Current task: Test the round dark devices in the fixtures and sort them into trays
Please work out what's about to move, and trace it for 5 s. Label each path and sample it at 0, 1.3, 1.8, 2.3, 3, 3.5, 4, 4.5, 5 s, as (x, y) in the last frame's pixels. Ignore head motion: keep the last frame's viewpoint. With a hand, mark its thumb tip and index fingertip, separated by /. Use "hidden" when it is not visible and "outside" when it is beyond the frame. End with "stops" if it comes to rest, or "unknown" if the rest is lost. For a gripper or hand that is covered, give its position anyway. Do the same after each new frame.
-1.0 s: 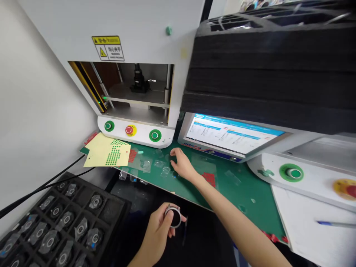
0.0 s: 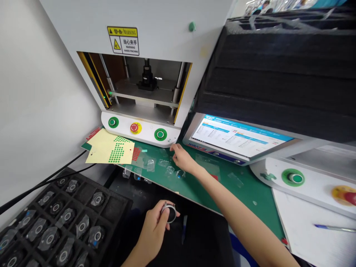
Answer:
round dark smartwatch with silver bezel: (169, 213) (237, 244) (237, 241) (234, 239) (240, 253) (249, 262) outside outside outside
left hand: (170, 203)/(175, 208) (235, 231)/(234, 231) (240, 238)/(239, 233) (235, 236)/(236, 229) (254, 255)/(240, 255) (245, 264)/(255, 261) outside outside outside
right hand: (167, 153)/(169, 150) (245, 252)/(268, 243) (240, 248)/(257, 236) (239, 244)/(257, 228) outside outside/(299, 261) outside outside outside

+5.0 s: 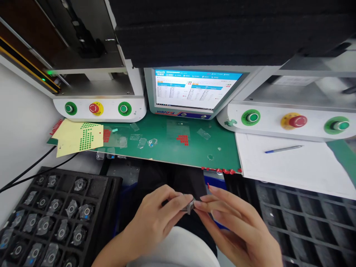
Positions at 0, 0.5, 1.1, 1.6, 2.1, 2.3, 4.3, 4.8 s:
round dark smartwatch with silver bezel: (188, 205) (180, 196) (149, 178) (151, 172) (154, 170) (162, 174) (176, 204) (177, 197)
clear protective film: (204, 134) (204, 134) (204, 134) (201, 133) (190, 150) (171, 176) hidden hidden
left hand: (183, 207)/(195, 199) (173, 197)/(183, 191) (151, 176)/(154, 175) (153, 170)/(155, 171) (156, 165)/(156, 169) (164, 167)/(168, 171) (179, 195)/(180, 203) (184, 202)/(177, 195)
right hand: (207, 209)/(206, 209) (199, 202)/(193, 213) (213, 140)/(219, 137) (206, 135)/(211, 126) (196, 151)/(207, 139) (181, 175)/(188, 159) unknown

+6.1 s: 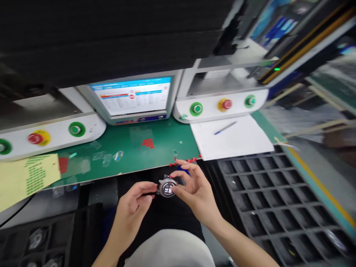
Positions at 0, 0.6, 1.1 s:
round dark smartwatch with silver bezel: (167, 188) (238, 170) (230, 165)
left hand: (152, 192)/(156, 187) (162, 189)/(163, 188) (166, 189)/(166, 189)
right hand: (172, 187)/(183, 172) (253, 166)/(256, 166) (238, 161)/(246, 160)

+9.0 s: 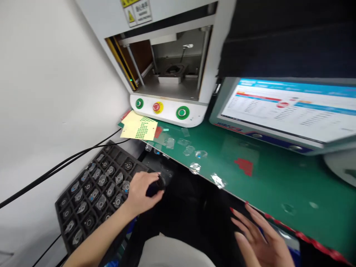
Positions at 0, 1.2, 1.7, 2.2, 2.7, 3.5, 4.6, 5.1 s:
round black smartwatch: (155, 186) (230, 238) (240, 233) (248, 242) (249, 239) (251, 244) (251, 251) (260, 261)
left hand: (158, 184)/(156, 178) outside/(231, 217) (243, 265)/(248, 222) outside/(262, 237) (248, 259)/(262, 239) (241, 247)/(258, 224) (258, 262)/outside outside
right hand: (230, 228)/(245, 213) (257, 244)/(297, 229) (270, 254)/(300, 233) (265, 252)/(299, 229) (264, 250)/(295, 228) (276, 263)/(261, 207) (263, 251)/(271, 238) (282, 257)/(279, 250)

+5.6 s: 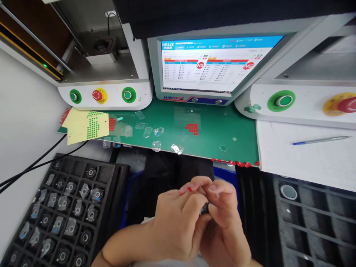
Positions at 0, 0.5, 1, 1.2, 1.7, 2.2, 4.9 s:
round black smartwatch: (205, 208) (211, 213) (196, 208) (191, 206) (176, 201) (183, 206) (175, 133)
left hand: (209, 215)/(216, 209) (214, 220)/(216, 212) (209, 221)/(209, 220) (210, 220)/(211, 222) (179, 183)/(189, 201) (182, 186)/(192, 205) (75, 181)/(64, 173)
right hand: (211, 202)/(210, 195) (217, 205)/(216, 198) (213, 205)/(211, 199) (216, 201)/(204, 195) (228, 225)/(216, 192) (194, 227)/(224, 200) (197, 185)/(213, 187)

